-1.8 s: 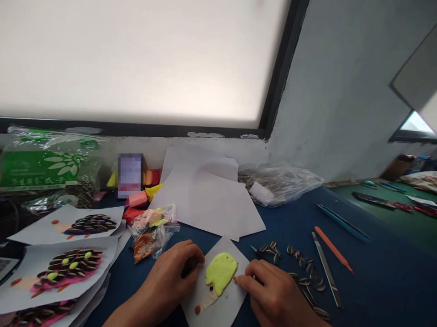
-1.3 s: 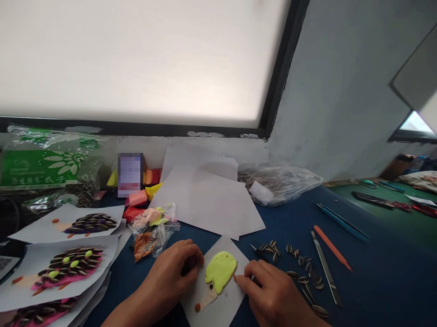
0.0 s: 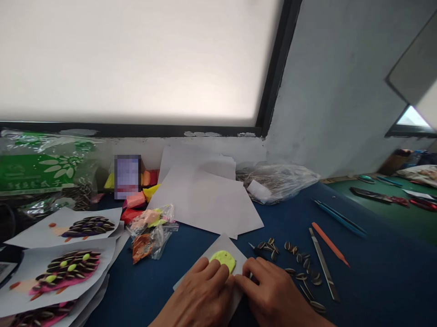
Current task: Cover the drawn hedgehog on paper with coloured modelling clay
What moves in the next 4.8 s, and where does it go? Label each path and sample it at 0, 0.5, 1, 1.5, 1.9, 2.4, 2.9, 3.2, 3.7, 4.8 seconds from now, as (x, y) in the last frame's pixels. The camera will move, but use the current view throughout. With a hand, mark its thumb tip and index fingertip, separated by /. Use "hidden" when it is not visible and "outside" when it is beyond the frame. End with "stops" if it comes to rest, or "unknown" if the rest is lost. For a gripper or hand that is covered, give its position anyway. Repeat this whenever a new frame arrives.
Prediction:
left hand: (232, 286)/(229, 294) (231, 287)/(230, 291) (232, 284)/(232, 289) (214, 272)/(222, 270) (203, 254)/(211, 258) (202, 258)/(210, 261) (201, 258)/(211, 256) (210, 268)/(222, 272) (228, 285)/(226, 296) (234, 288)/(236, 283)
right hand: (247, 284)/(240, 291) (252, 287)/(238, 288) (252, 288)/(238, 290) (251, 287)/(235, 284) (245, 284)/(236, 288) (239, 279)/(238, 288) (240, 281)/(234, 287) (241, 283)/(234, 289) (243, 285)/(238, 295) (247, 291)/(232, 286)

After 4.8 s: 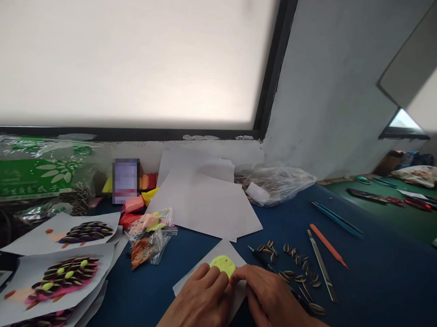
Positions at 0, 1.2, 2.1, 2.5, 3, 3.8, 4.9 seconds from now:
left hand: (233, 292)/(236, 286) (230, 293)/(231, 293) (215, 297)/(234, 288) (224, 294)/(225, 313) (220, 299)/(221, 317) (213, 313)/(217, 257) (215, 316)/(216, 256)
right hand: (247, 294)/(232, 289) (246, 289)/(233, 291) (243, 285)/(235, 284) (240, 290)/(232, 285) (242, 278)/(236, 284) (252, 297)/(237, 296) (235, 282)/(235, 287)

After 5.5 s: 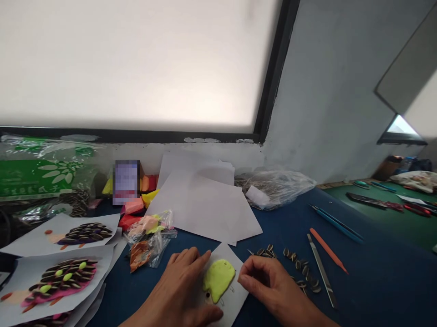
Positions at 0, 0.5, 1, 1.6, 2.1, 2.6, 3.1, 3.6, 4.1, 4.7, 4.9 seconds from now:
right hand: (236, 275)/(241, 285) (228, 303)/(245, 309) (240, 270)/(242, 282) (231, 255)/(229, 261) (228, 263)/(225, 266) (228, 254)/(227, 262) (228, 262)/(227, 267) (228, 262)/(226, 266) (228, 257)/(228, 264) (227, 262)/(226, 265) (228, 262)/(228, 267)

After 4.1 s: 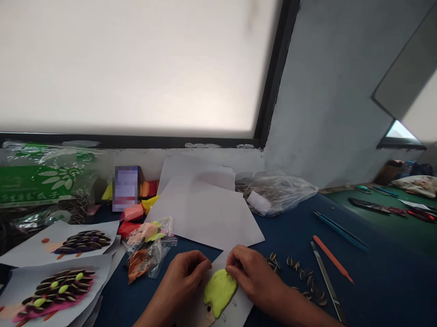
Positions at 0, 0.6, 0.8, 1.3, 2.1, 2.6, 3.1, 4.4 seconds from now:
left hand: (213, 260)/(209, 275) (214, 260)/(208, 275) (214, 260)/(209, 274) (214, 258)/(210, 275) (226, 257)/(215, 271) (234, 261)/(227, 288) (232, 259)/(242, 296) (215, 283)/(215, 264)
right hand: (229, 266)/(230, 274) (229, 271)/(228, 275) (230, 271)/(230, 277) (229, 258)/(230, 268) (226, 255)/(230, 271) (223, 279)/(219, 250) (223, 281)/(221, 261) (244, 292)/(241, 300)

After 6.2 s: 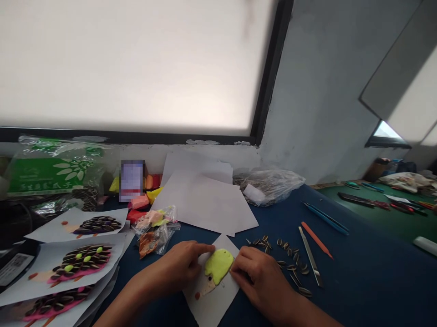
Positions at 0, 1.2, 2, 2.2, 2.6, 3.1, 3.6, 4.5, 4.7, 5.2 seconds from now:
left hand: (195, 263)/(215, 249) (195, 264)/(215, 249) (195, 263)/(215, 249) (196, 263)/(215, 248) (196, 263)/(215, 248) (196, 263)/(216, 249) (195, 264)/(215, 249) (212, 223)/(223, 225) (216, 224)/(231, 227) (212, 222)/(228, 220)
right hand: (235, 269)/(234, 278) (234, 269)/(234, 278) (242, 279)/(232, 284) (241, 290)/(231, 279) (239, 283)/(230, 271) (232, 299)/(227, 271) (246, 293)/(231, 274) (237, 248)/(239, 251) (232, 253)/(229, 235) (230, 244)/(230, 236)

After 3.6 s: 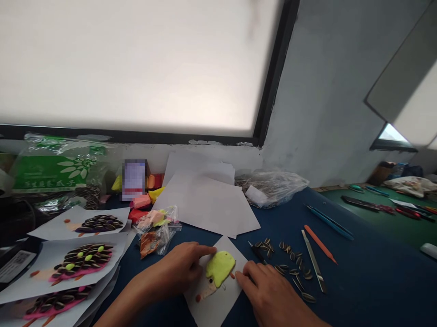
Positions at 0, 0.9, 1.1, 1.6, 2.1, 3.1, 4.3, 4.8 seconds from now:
left hand: (196, 266)/(216, 251) (214, 225)/(225, 227) (218, 226)/(233, 229) (214, 224)/(230, 222) (213, 223)/(225, 216) (213, 220)/(230, 219) (214, 215)/(223, 212) (216, 219)/(228, 215)
right hand: (247, 297)/(232, 277) (239, 251)/(241, 254) (234, 256)/(231, 238) (232, 247)/(232, 238) (218, 250)/(218, 229) (227, 247)/(221, 231) (230, 241)/(226, 225) (233, 238)/(228, 221)

